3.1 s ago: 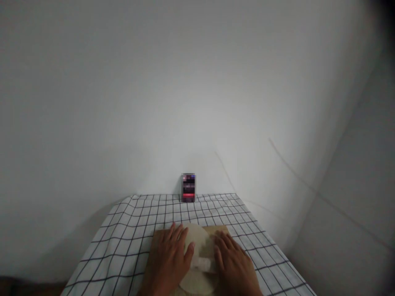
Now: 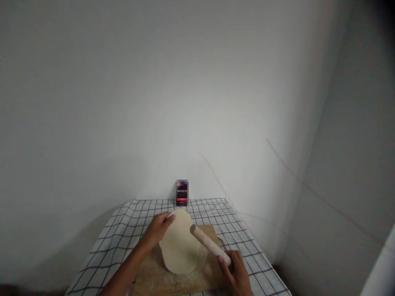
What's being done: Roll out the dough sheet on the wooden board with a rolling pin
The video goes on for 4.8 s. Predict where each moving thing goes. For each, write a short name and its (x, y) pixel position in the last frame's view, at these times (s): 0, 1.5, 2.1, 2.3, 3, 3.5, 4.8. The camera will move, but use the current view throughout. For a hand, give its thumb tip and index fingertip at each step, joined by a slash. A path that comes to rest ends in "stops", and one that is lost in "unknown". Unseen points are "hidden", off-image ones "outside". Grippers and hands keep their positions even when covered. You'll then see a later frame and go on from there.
pale wooden rolling pin: (212, 247) (224, 246) (226, 246) (225, 246) (188, 262) (184, 242) (181, 239)
right hand: (220, 257)/(222, 260) (229, 256)/(228, 261) (230, 255)/(228, 261) (229, 256)/(228, 261) (198, 264)/(204, 250) (194, 220)/(193, 219) (191, 214)/(190, 216)

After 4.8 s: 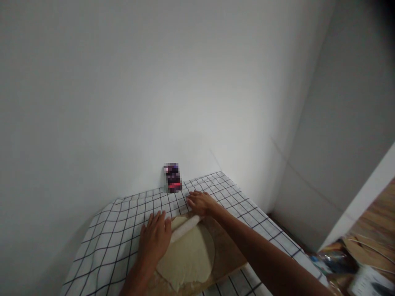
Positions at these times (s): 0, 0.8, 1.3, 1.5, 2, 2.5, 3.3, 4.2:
pale wooden rolling pin: (181, 230) (193, 263) (191, 266) (189, 266) (187, 240) (184, 219) (186, 233) (195, 232)
left hand: (167, 222)/(166, 215) (177, 278)/(177, 248) (172, 286)/(175, 260) (175, 287)/(176, 260) (174, 237)/(171, 225) (174, 200)/(171, 212) (171, 226)/(172, 212) (183, 222)/(182, 214)
right hand: (187, 201)/(186, 202) (214, 256)/(210, 236) (212, 257)/(208, 237) (211, 252)/(207, 237) (197, 222)/(196, 223) (189, 201)/(195, 207) (198, 225)/(195, 219) (202, 207)/(203, 212)

